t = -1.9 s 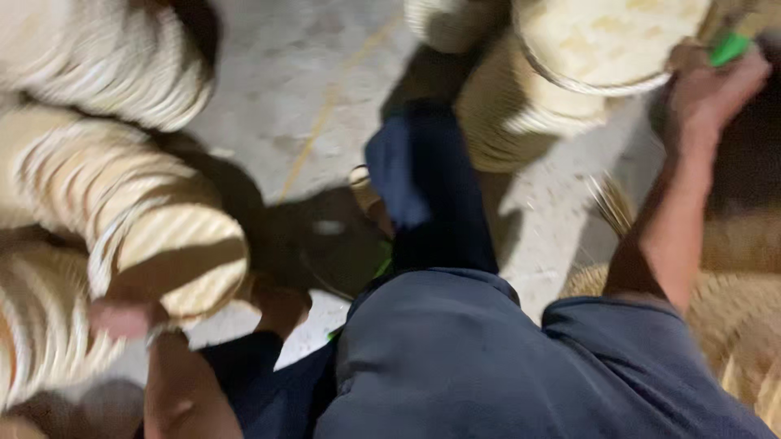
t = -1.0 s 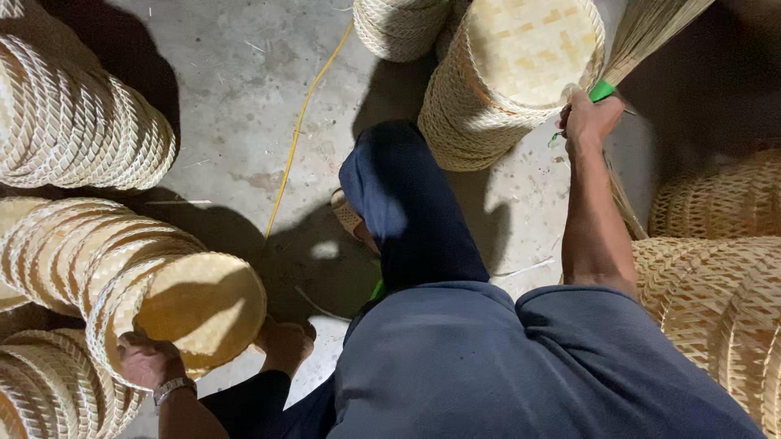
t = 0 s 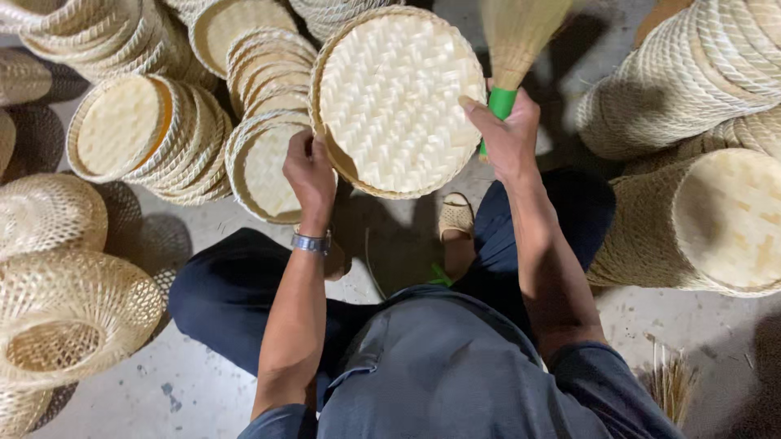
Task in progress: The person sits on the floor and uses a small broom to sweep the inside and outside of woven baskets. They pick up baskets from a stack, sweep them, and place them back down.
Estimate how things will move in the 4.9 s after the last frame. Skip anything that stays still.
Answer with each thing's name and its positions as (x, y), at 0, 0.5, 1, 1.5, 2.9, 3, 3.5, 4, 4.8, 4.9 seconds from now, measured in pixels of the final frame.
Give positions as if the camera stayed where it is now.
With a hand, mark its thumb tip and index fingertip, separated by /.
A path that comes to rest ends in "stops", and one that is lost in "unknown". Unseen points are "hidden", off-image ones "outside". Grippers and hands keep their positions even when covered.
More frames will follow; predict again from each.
small straw broom with green handle: (512, 55) (478, 52) (489, 41) (414, 71) (383, 101) (341, 175) (448, 40) (732, 59) outside outside
round woven bamboo tray: (398, 102) (380, 84) (344, 106) (334, 102) (341, 80) (324, 86) (353, 99) (599, 63) (774, 250) (776, 246)
round woven bamboo tray: (276, 171) (276, 171) (276, 171) (276, 171) (276, 171) (276, 171) (276, 171) (308, 157) (283, 194) (288, 191)
left hand: (325, 134)/(313, 130) (391, 182)/(403, 149) (339, 134)/(340, 120) (317, 131)/(317, 117) (278, 124)/(252, 101) (274, 125)/(243, 102) (277, 143)/(259, 118) (302, 132)/(277, 122) (277, 172)/(265, 167) (272, 172)/(262, 169)
right hand: (466, 103)/(474, 86) (467, 95)/(489, 54) (486, 84)/(500, 39) (422, 154)/(423, 114) (422, 136)/(411, 120) (395, 163)/(405, 160) (436, 86)/(453, 84) (684, 103)/(690, 106) outside outside/(777, 325)

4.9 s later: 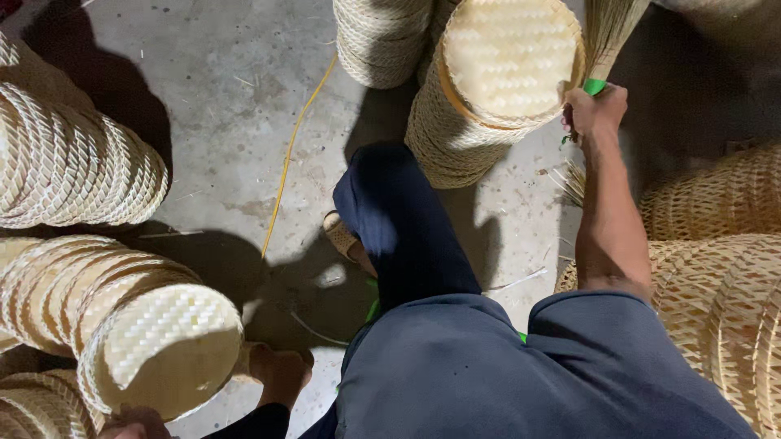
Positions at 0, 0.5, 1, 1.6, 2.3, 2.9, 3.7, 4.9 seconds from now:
small straw broom with green handle: (605, 44) (596, 24) (179, 109) (92, 141) (76, 232) (147, 117) (108, 286) (186, 15)
round woven bamboo tray: (510, 57) (465, 62) stops
round woven bamboo tray: (167, 351) (153, 274) (149, 217) (99, 246) (40, 287) (126, 241) (119, 275) (151, 102)
round woven bamboo tray: hidden (130, 365) (130, 365) (130, 365) (130, 365) (130, 365) (130, 365) (127, 344)
left hand: (133, 357)/(120, 365) (145, 343)/(145, 343) (143, 284)/(147, 289) (183, 285)/(151, 266) (52, 324)/(34, 307) (184, 309)/(122, 301) (78, 344)/(53, 334) (79, 351)/(63, 366)
right hand: (573, 90)/(572, 97) (548, 76)/(562, 81) (205, 166)/(209, 155) (142, 191)/(125, 157) (195, 246)/(157, 215) (183, 192)/(192, 180) (150, 251)/(129, 265) (211, 93)/(223, 74)

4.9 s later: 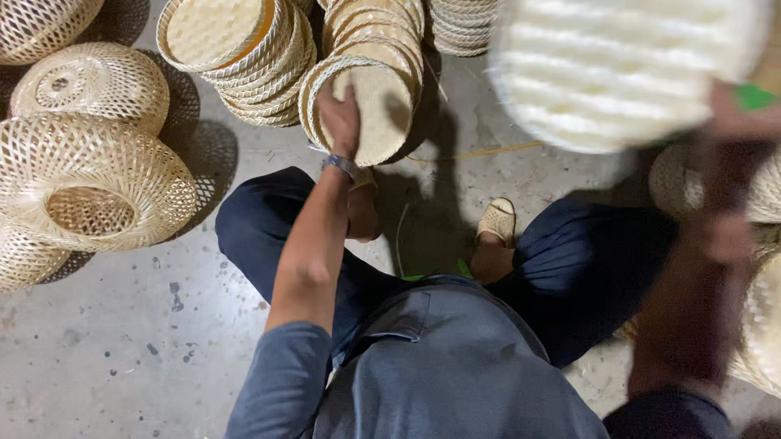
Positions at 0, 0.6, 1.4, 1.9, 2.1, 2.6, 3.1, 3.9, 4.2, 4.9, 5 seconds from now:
small straw broom with green handle: (764, 79) outside outside outside (773, 186) (667, 91) (486, 134) (627, 91) (614, 95) (496, 136) (468, 152)
round woven bamboo tray: (628, 67) outside outside outside stops
round woven bamboo tray: (364, 112) (345, 144) (362, 117) (447, 58) (523, 80) (533, 95) (491, 79) (502, 96) (495, 118) (458, 62) (466, 83)
left hand: (353, 81)/(334, 72) (349, 117)/(329, 103) (324, 107)/(309, 111) (382, 97)/(382, 92) (442, 105)/(434, 117) (515, 211)/(543, 158) (461, 109)/(453, 70) (481, 186)/(518, 160) (407, 119)/(389, 109) (411, 91)/(400, 64) (422, 100)/(411, 72)
right hand: (673, 116)/(693, 120) outside outside outside (720, 218)/(720, 217) (593, 120)/(601, 130) (510, 177)/(509, 166) (571, 137)/(572, 143) (557, 145)/(564, 151) (528, 177)/(508, 147) (498, 182)/(488, 147)

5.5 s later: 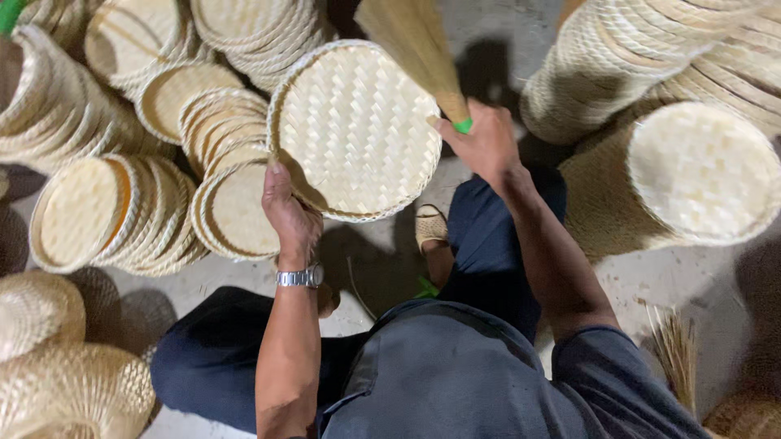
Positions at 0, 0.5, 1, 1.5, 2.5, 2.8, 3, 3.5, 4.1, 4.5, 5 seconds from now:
small straw broom with green handle: (427, 63) (631, 109) outside outside (563, 123) (437, 115) (425, 128) (384, 143) (408, 57) (395, 75) (327, 101)
round woven bamboo tray: (355, 130) (521, 88) (718, 178) (708, 186) hidden hidden hidden (700, 195) stops
round woven bamboo tray: (246, 210) (246, 210) (255, 218) (258, 218) (244, 221) (270, 220) (283, 221) (319, 192) (327, 157) (327, 153) (317, 158)
left hand: (275, 166)/(281, 147) (363, 161)/(364, 130) (321, 232)/(323, 231) (328, 245)/(324, 245) (254, 244)/(226, 252) (244, 248)/(229, 258) (245, 245)/(237, 255) (274, 195)/(266, 187) (268, 192)/(259, 178) (276, 190)/(241, 176) (298, 188)/(280, 164)
right hand: (438, 121)/(456, 124) (646, 113)/(658, 107) (755, 243)/(758, 245) (748, 252)/(752, 259) (572, 156)/(584, 151) (476, 145)/(494, 134) (456, 158)/(469, 138) (432, 151)/(424, 129) (397, 96)/(404, 82) (381, 131)/(398, 125) (370, 143)/(358, 119)

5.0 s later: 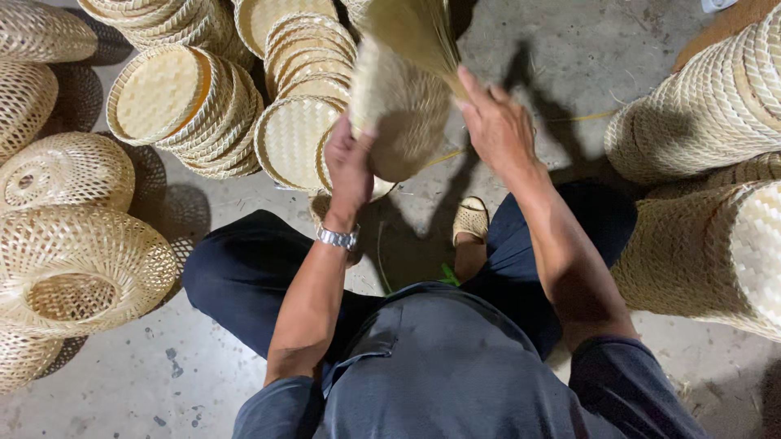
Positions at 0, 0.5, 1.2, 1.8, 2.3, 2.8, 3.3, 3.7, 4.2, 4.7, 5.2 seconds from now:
small straw broom with green handle: (433, 51) (475, 108) (538, 68) (623, 1) outside outside outside outside outside outside (495, 131)
round woven bamboo tray: (400, 107) (343, 70) (387, 101) (487, 68) (638, 77) outside outside (775, 269) (776, 264) outside outside
left hand: (374, 131)/(364, 102) (298, 103)/(295, 84) (394, 166)/(405, 139) (489, 176)/(526, 161) (446, 199)/(474, 176) (378, 235)/(378, 222) (373, 237)/(370, 223) (372, 236)/(368, 221) (378, 237)/(377, 222) (376, 221)/(369, 204) (331, 182)/(309, 182)
right hand: (459, 107)/(456, 79) (483, 149)/(484, 130) (490, 131)/(495, 136) (621, 96)/(635, 88) outside outside outside outside outside outside (532, 152)/(544, 135)

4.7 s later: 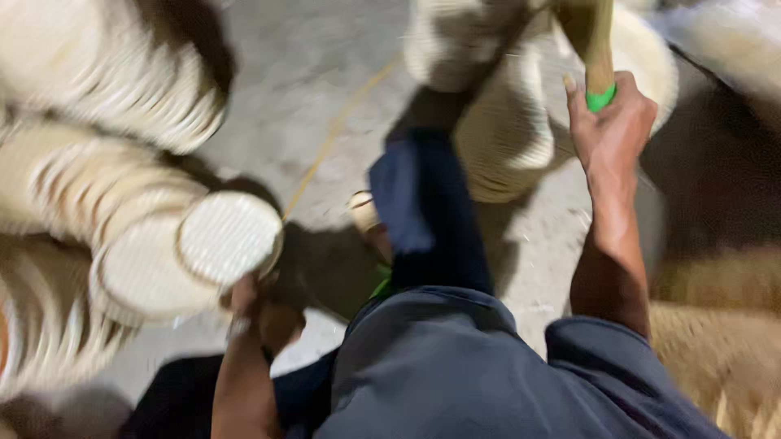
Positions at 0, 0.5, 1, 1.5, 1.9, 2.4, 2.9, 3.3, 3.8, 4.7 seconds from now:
small straw broom with green handle: (596, 49) (302, 129) (310, 151) (237, 148) (208, 60) (224, 66) (194, 180) (255, 130) (230, 99) (196, 111)
round woven bamboo tray: (229, 238) (239, 220) (274, 227) (236, 169) (219, 165) (204, 184) (138, 204) (101, 202) (73, 226) (138, 186)
left hand: (278, 270)/(262, 260) (214, 265)/(196, 279) (253, 261)/(248, 263) (192, 218)/(189, 206) (177, 233)/(168, 219) (226, 230)/(152, 223) (143, 245)/(135, 221) (63, 272)/(83, 252) (116, 260)/(115, 253) (104, 271)/(67, 257)
right hand: (572, 93)/(591, 97) (345, 127)/(343, 105) (354, 158)/(352, 131) (312, 149)/(287, 145) (252, 102)/(246, 62) (237, 139)/(255, 128) (261, 199)/(252, 184) (302, 181)/(276, 155) (292, 152)/(286, 132) (251, 146)/(232, 110)

